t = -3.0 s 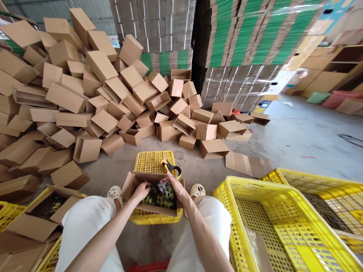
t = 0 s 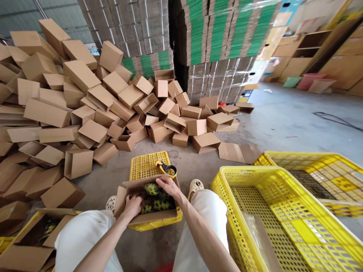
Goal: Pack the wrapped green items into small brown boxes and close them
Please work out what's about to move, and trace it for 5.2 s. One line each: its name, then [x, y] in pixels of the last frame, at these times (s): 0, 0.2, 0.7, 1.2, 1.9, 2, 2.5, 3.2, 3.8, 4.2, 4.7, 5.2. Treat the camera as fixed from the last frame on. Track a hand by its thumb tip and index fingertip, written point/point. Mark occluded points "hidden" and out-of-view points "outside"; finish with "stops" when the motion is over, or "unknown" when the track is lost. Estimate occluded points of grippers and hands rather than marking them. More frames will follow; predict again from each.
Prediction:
plastic-wrapped green fruit: [146, 204] [144, 203] [147, 201] [146, 188] [147, 199] [147, 199] [147, 199] [157, 187] [149, 189] [145, 201] [143, 202] [149, 202]
left hand: [140, 204]/[143, 205] [140, 192]/[141, 198] [139, 205]/[141, 206] unknown
right hand: [156, 180]/[155, 185] [153, 183]/[154, 187] [153, 187]/[152, 186] [151, 192]/[147, 189] [154, 186]/[152, 185] [154, 186]/[152, 186] [151, 190]/[152, 193] [162, 174]/[160, 177] [156, 177]/[153, 180] [161, 195]/[156, 190] [158, 180]/[156, 185] [164, 210]/[158, 197]

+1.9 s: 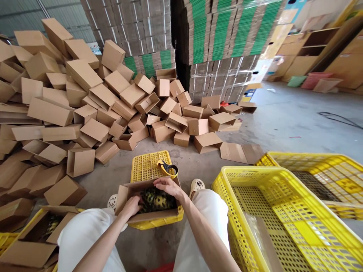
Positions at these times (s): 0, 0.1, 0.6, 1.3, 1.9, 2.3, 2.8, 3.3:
plastic-wrapped green fruit: [148, 198] [148, 198] [148, 198] [158, 186] [150, 188] [146, 200] [145, 201] [150, 201]
left hand: [139, 207]/[142, 204] [139, 205]/[142, 203] [143, 185]/[146, 189] [144, 209]/[147, 198] [152, 197]/[146, 184] [143, 191]/[140, 191] [137, 198]/[137, 185] [144, 198]/[150, 190]
right hand: [155, 185]/[153, 184] [155, 186]/[154, 185] [153, 189]/[154, 192] [163, 174]/[161, 176] [158, 176]/[154, 179] [162, 195]/[157, 189] [160, 180]/[157, 184] [165, 209]/[159, 196]

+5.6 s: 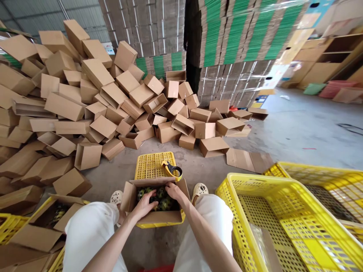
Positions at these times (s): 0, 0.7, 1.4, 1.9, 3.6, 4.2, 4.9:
plastic-wrapped green fruit: [166, 202] [165, 202] [164, 202] [164, 195] [164, 199] [164, 204] [164, 204]
left hand: [156, 203]/[156, 190] [154, 199]/[156, 192] [145, 191]/[148, 195] [145, 192]/[148, 189] unknown

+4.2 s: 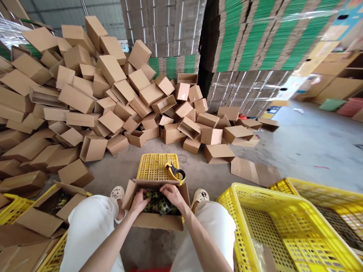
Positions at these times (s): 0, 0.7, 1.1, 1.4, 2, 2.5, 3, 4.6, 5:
left hand: [148, 199]/[146, 193] [150, 200]/[148, 192] [147, 199]/[148, 195] [145, 197]/[148, 193] [145, 186]/[146, 185] [141, 184]/[146, 185] unknown
right hand: [163, 192]/[160, 192] [162, 191]/[158, 192] [163, 194]/[158, 194] [161, 195]/[157, 196] [159, 194]/[154, 184] [165, 193]/[161, 189] stops

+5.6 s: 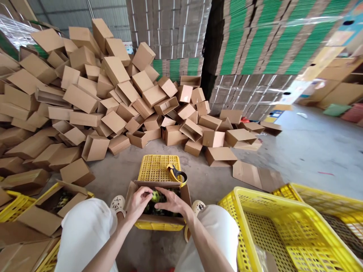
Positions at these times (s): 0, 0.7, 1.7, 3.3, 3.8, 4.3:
left hand: [151, 192]/[152, 192] [160, 210]/[157, 202] [150, 194]/[148, 196] unknown
right hand: [157, 203]/[155, 188] [167, 187]/[165, 189] [167, 205]/[165, 204] [172, 201]/[169, 199] [165, 194]/[164, 192] [163, 193]/[161, 190]

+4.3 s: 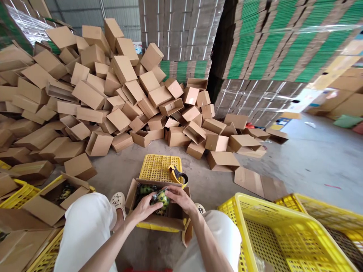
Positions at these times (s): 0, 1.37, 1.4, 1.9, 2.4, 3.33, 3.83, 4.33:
plastic-wrapped green fruit: [161, 199] [153, 202] [153, 202] [156, 200] [147, 191] [160, 200] [163, 200] [160, 201]
plastic-wrapped green fruit: hidden hidden hidden hidden [160, 203] [170, 210] stops
left hand: [163, 202]/[163, 195] [145, 194]/[149, 190] [146, 194]/[149, 190] [154, 206]/[152, 200] [146, 193]/[146, 192] [158, 213]/[161, 210] [156, 212]/[159, 211] [156, 216]/[158, 210]
right hand: [165, 192]/[163, 190] [163, 200]/[159, 199] [163, 199]/[159, 198] [160, 187]/[158, 188] [165, 200]/[162, 197] [170, 200]/[167, 197] [173, 200]/[169, 197] [173, 200]/[170, 198]

